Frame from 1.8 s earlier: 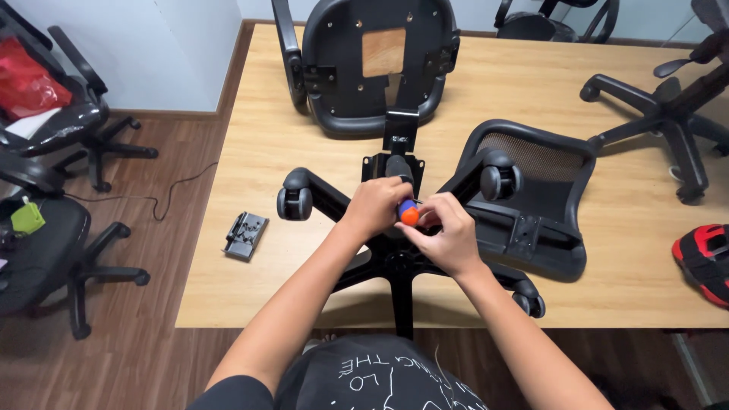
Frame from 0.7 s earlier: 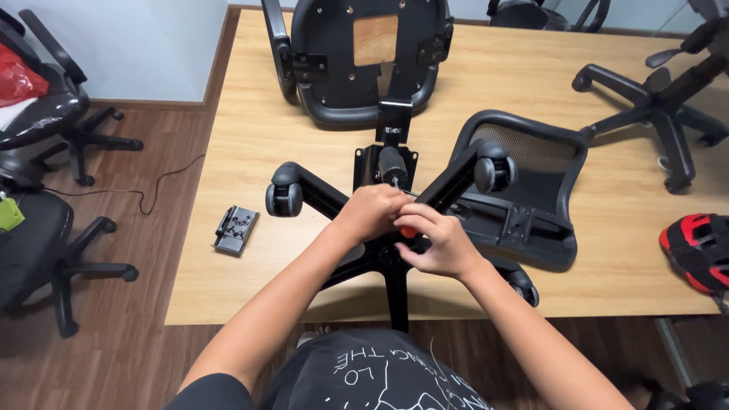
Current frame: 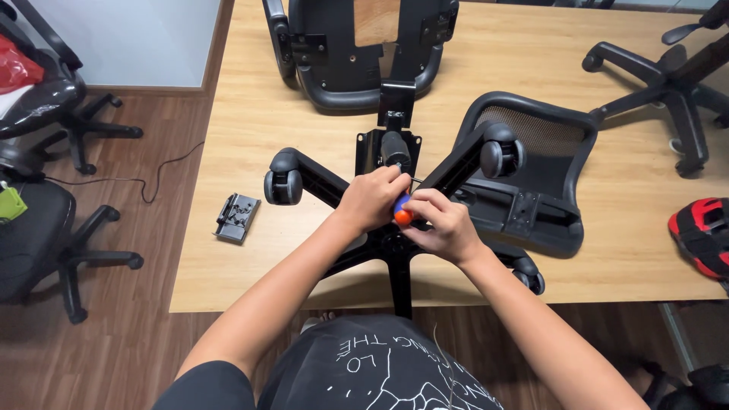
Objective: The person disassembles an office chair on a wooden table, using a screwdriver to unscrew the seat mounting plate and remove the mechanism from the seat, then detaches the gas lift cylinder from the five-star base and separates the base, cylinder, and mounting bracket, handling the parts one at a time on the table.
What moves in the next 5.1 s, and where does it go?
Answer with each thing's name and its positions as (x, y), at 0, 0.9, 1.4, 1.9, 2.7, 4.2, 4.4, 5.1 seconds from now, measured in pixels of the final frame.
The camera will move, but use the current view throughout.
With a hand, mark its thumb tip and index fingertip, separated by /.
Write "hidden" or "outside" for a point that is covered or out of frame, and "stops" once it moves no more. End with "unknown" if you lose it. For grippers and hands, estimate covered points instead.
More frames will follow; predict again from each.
left hand: (405, 202)/(402, 187) (407, 199)/(403, 191) (404, 203)/(410, 189) (403, 202)/(411, 185) (396, 171)/(397, 172) stops
right hand: (405, 225)/(407, 205) (399, 227)/(400, 209) (421, 225)/(403, 207) (413, 221)/(400, 206) (390, 221)/(395, 214) (405, 228)/(393, 215) (393, 226)/(396, 214) (401, 229)/(393, 210)

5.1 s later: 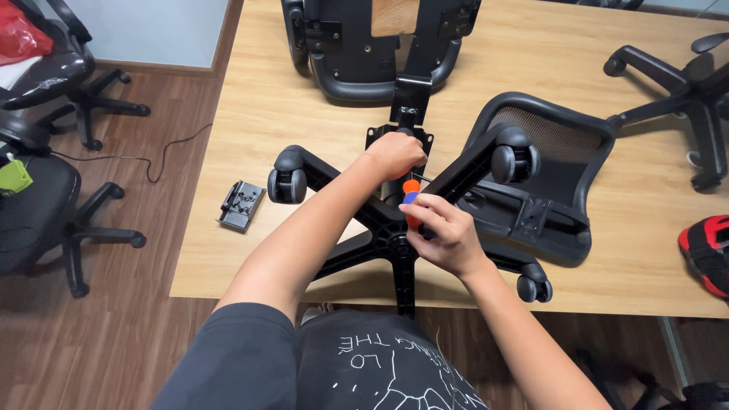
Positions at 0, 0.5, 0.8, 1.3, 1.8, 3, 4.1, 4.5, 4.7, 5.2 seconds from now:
orange and blue screwdriver: (411, 192) (416, 192) (420, 190) (414, 194) (426, 177) (209, 134) (366, 97) (414, 104) (410, 101) (418, 91)
left hand: (409, 162)/(409, 167) (410, 162)/(408, 167) (413, 164)/(410, 167) (409, 163)/(405, 166) (401, 148)/(407, 149) (230, 179)/(227, 174) (303, 90)/(296, 102) (395, 109)/(383, 118) (400, 107)/(391, 111) (393, 103)/(388, 104)
right hand: (412, 227)/(406, 207) (407, 223)/(408, 212) (417, 215)/(421, 197) (412, 223)/(409, 207) (427, 197)/(441, 180) (277, 143)/(280, 114) (410, 121)/(418, 109) (436, 127)/(422, 122) (427, 128)/(419, 116) (428, 117)/(427, 102)

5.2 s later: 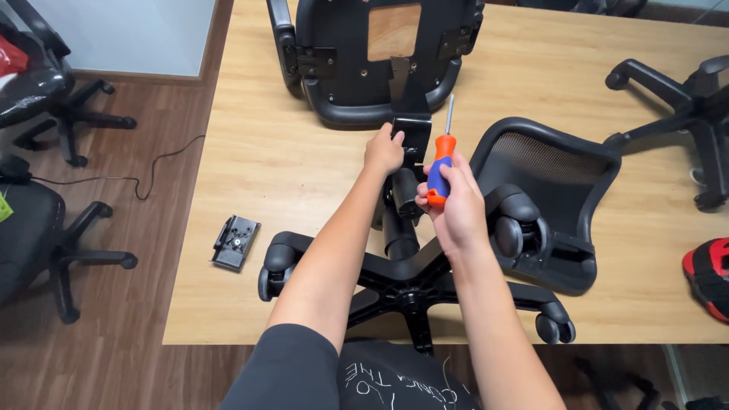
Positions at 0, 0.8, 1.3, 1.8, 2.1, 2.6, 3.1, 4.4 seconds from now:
orange and blue screwdriver: (443, 156) (372, 152) (251, 222) (281, 212) (286, 210) (283, 223) (280, 237) (280, 237)
black five-star chair base with cylinder and mounting bracket: (403, 260) (415, 274) (415, 274) (415, 274) (409, 268) (417, 261) (420, 254) (465, 250)
left hand: (401, 132)/(395, 131) (385, 127)/(387, 133) (254, 229)/(251, 232) (279, 222)/(278, 219) (283, 216)/(284, 217) (349, 154)/(340, 170) (414, 126)/(412, 138) (351, 171)/(357, 185)
right hand: (447, 166)/(443, 145) (380, 181)/(399, 151) (328, 209)/(325, 196) (334, 204)/(330, 193) (378, 190)/(403, 166) (397, 200)/(421, 201) (402, 206)/(427, 193) (421, 233)/(410, 197)

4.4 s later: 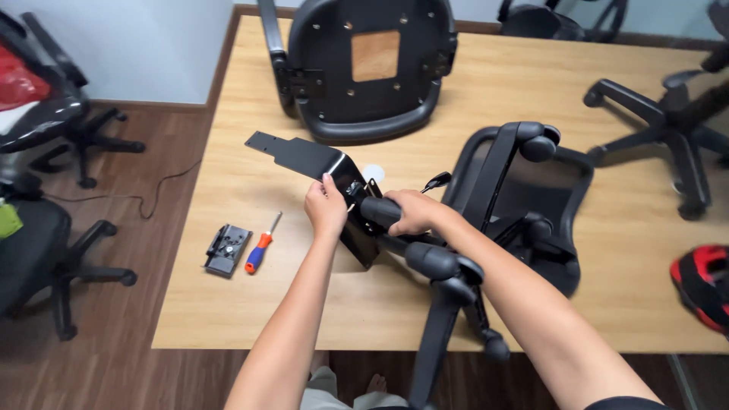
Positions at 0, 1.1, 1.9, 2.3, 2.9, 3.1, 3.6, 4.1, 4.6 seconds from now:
black five-star chair base with cylinder and mounting bracket: (439, 253) (433, 224) stops
left hand: (326, 174)/(333, 189) (349, 142)/(337, 145) (348, 151)/(345, 157) stops
right hand: (393, 234)/(384, 200) (394, 214)/(381, 183) (390, 215)/(395, 202) (373, 191)/(376, 209) (373, 185)/(374, 203) (379, 199)/(386, 207) (375, 193)/(380, 209) (375, 182)/(379, 204) (380, 180)/(385, 202)

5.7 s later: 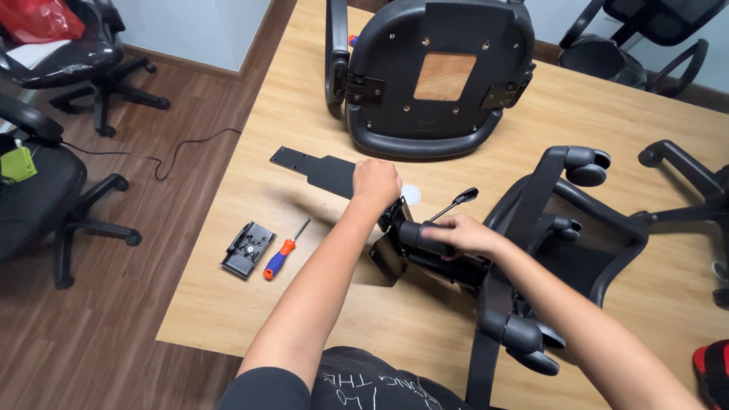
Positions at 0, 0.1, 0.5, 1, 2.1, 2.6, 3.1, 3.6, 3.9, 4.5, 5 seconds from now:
left hand: (394, 176)/(385, 179) (394, 175)/(385, 178) (401, 209)/(406, 190) (416, 246)/(426, 225) (419, 245)/(431, 220) (425, 247)/(439, 218) (424, 248)/(437, 217) (419, 246)/(434, 220) (418, 236)/(431, 221) (423, 248)/(437, 219) (430, 250)/(435, 222)
right hand: (424, 232)/(424, 233) (427, 252)/(427, 218) (434, 222)/(430, 240) (445, 225)/(439, 252) (433, 243)/(438, 244) (434, 253)/(438, 241) (436, 253)/(440, 229) (435, 252)/(439, 225) (441, 234)/(436, 236) (435, 252)/(437, 233) (438, 245)/(436, 227)

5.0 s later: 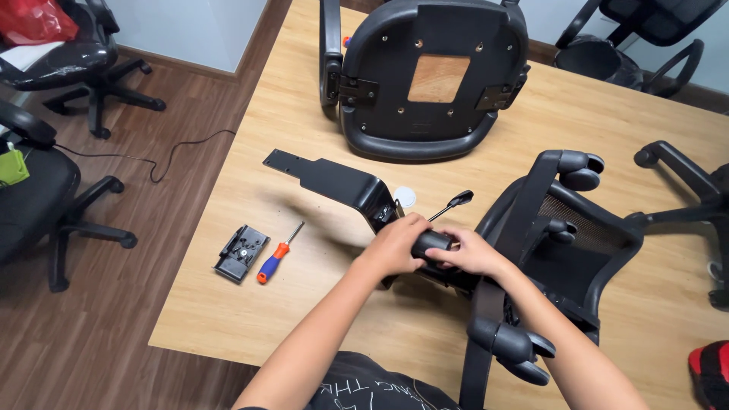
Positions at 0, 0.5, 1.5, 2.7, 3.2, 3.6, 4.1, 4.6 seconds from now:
left hand: (421, 259)/(426, 231) (376, 234)/(379, 228) (384, 233)/(383, 236) (391, 221)/(385, 226) stops
right hand: (430, 254)/(428, 235) (432, 251)/(429, 231) (419, 238)/(423, 250) (418, 265)/(411, 230) (421, 266)/(413, 228) (421, 248)/(419, 238) (426, 254)/(420, 240) (430, 264)/(426, 233)

